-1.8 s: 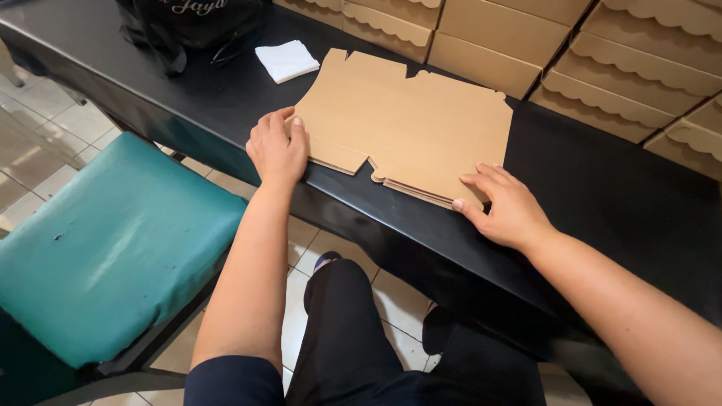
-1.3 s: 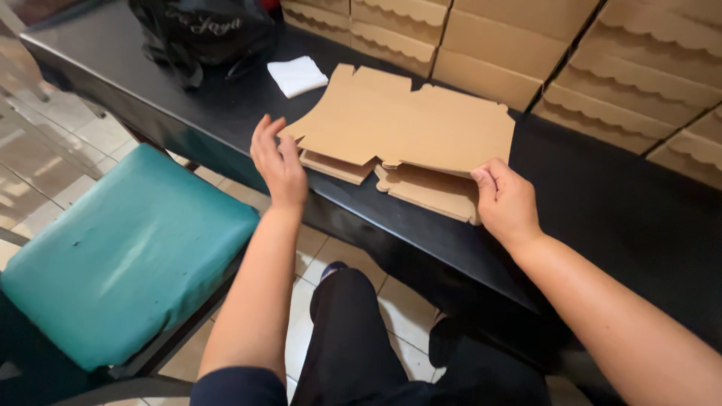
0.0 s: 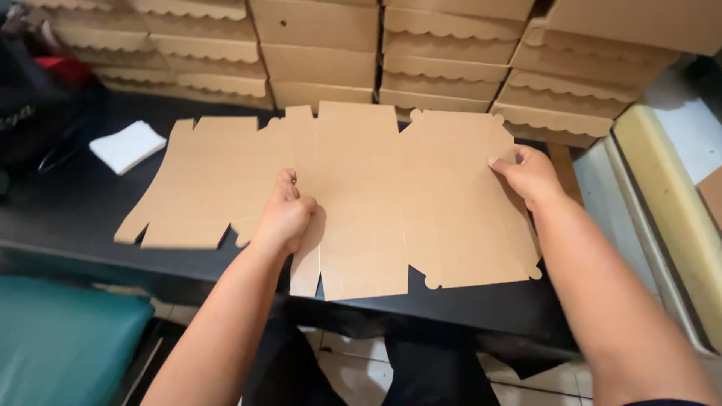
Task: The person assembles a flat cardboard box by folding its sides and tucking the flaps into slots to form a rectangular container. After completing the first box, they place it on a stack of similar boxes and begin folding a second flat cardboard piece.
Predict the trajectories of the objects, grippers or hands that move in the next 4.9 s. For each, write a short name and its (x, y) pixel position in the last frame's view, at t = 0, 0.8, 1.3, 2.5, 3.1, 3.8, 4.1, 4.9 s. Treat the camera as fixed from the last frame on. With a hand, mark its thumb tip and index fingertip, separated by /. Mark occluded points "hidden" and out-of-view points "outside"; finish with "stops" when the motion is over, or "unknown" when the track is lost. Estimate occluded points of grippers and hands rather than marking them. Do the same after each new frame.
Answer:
die-cut cardboard box blank: (408, 201) (422, 207) (421, 200) (432, 155) (432, 165) (428, 165) (451, 141) (511, 60)
thin bunch of flat cardboard blanks: (408, 201) (420, 199) (425, 185) (436, 212) stops
left hand: (312, 205)/(310, 173) (338, 139)/(327, 121) (338, 134)/(320, 102) (344, 139)/(344, 139) (347, 143)/(354, 139) (354, 145)/(355, 135) (351, 133)/(357, 139) (490, 208)/(470, 174)
right hand: (491, 163)/(497, 153) (530, 163)/(543, 143) (523, 163)/(531, 138) (595, 130)/(553, 120) (566, 154)/(532, 159) (518, 148)/(500, 137) (530, 143)/(514, 127) (551, 136)/(541, 112)

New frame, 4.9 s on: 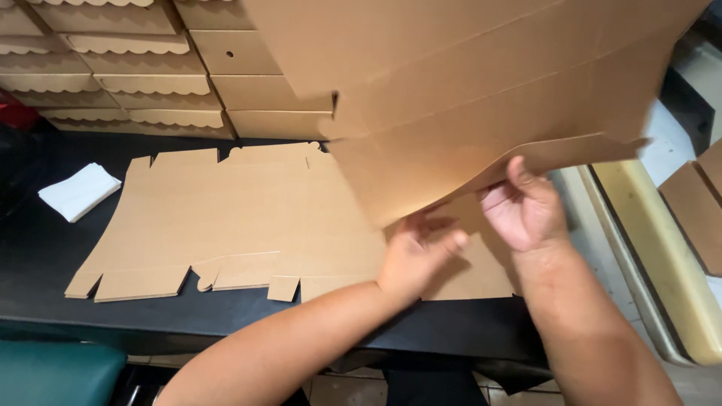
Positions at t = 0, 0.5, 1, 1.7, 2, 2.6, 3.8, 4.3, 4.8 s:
die-cut cardboard box blank: (474, 79) (461, 94) (437, 89) (422, 115) (387, 177) (400, 202) (372, 211) (437, 145) (439, 128)
left hand: (462, 238)/(441, 198) (431, 195)/(435, 199) (387, 190)/(392, 198) (367, 245)/(385, 220) (357, 150)/(387, 137) (304, 163)/(334, 167) (269, 157)/(357, 148) (421, 268)/(422, 228) (393, 209)/(396, 202)
right hand: (519, 160)/(508, 132) (448, 195)/(451, 171) (473, 171)/(469, 159) (519, 154)/(495, 138) (521, 158)/(493, 161) (518, 169)/(483, 160) (438, 213)/(422, 194) (471, 181)/(466, 159) (432, 202)/(429, 187)

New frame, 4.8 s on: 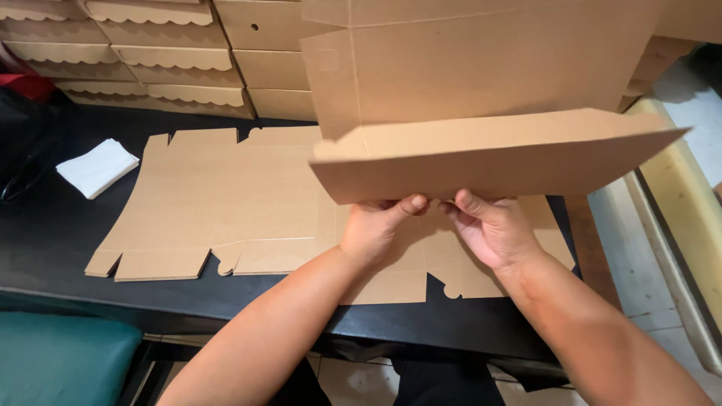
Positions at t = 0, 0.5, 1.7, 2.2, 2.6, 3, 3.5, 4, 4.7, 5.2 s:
die-cut cardboard box blank: (474, 113) (458, 104) (406, 206) (412, 213) (398, 216) (404, 212) (398, 226) (404, 231) (433, 231) (405, 241)
left hand: (419, 198)/(422, 191) (402, 183)/(407, 183) (350, 141)/(394, 141) (350, 141)/(402, 148) (357, 142)/(415, 154) (348, 143)/(414, 158) (349, 141)/(416, 155) (348, 144)/(415, 156) (326, 151)/(370, 154) (304, 149)/(331, 115)
right hand: (462, 193)/(459, 177) (486, 173)/(488, 168) (611, 193)/(488, 173) (498, 196)/(482, 161) (488, 197)/(479, 150) (476, 197)/(482, 139) (488, 187)/(471, 161) (485, 173)/(483, 168) (532, 145)/(520, 154) (538, 173)/(503, 162)

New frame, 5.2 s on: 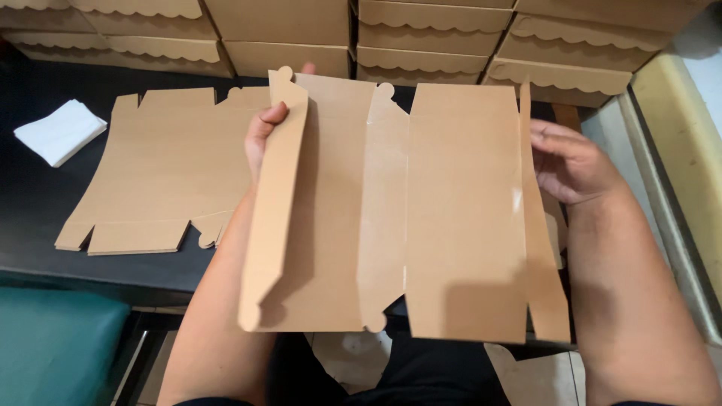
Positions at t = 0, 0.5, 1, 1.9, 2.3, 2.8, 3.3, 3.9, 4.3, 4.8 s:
die-cut cardboard box blank: (395, 209) (386, 165) (399, 125) (383, 101) (373, 101) (385, 109) (404, 136) (432, 160) (441, 158) (420, 143)
left hand: (282, 110)/(312, 71) (257, 93)/(287, 61) (281, 90)/(306, 79) (250, 80)/(274, 56) (232, 77)/(247, 44) (254, 85)/(272, 59) (285, 96)/(302, 77) (322, 116)/(341, 105) (338, 124)/(361, 115) (329, 120)/(366, 121)
right hand: (539, 133)/(501, 122) (500, 137)/(480, 138) (508, 125)/(495, 122) (498, 129)/(493, 130) (476, 159)/(469, 145) (510, 133)/(512, 119) (527, 116)/(530, 123) (552, 105)/(541, 108) (562, 99)/(560, 100) (508, 150)/(497, 97)

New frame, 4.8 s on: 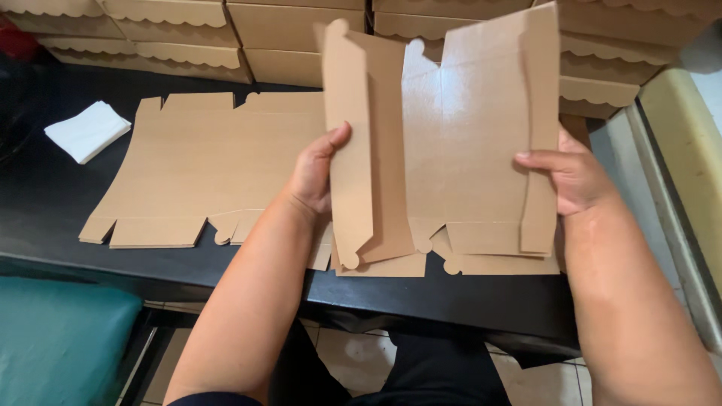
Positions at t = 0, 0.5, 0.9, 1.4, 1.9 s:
die-cut cardboard box blank: (434, 147) (455, 149) (396, 168) (413, 166) (410, 151)
left hand: (346, 123)/(382, 124) (374, 134)/(411, 139) (404, 142)/(429, 148) (427, 172)/(421, 135) (410, 148)/(422, 138)
right hand: (522, 155)/(512, 102) (535, 142)/(489, 111) (493, 167)/(474, 108) (431, 197)/(461, 124) (437, 193)/(466, 120)

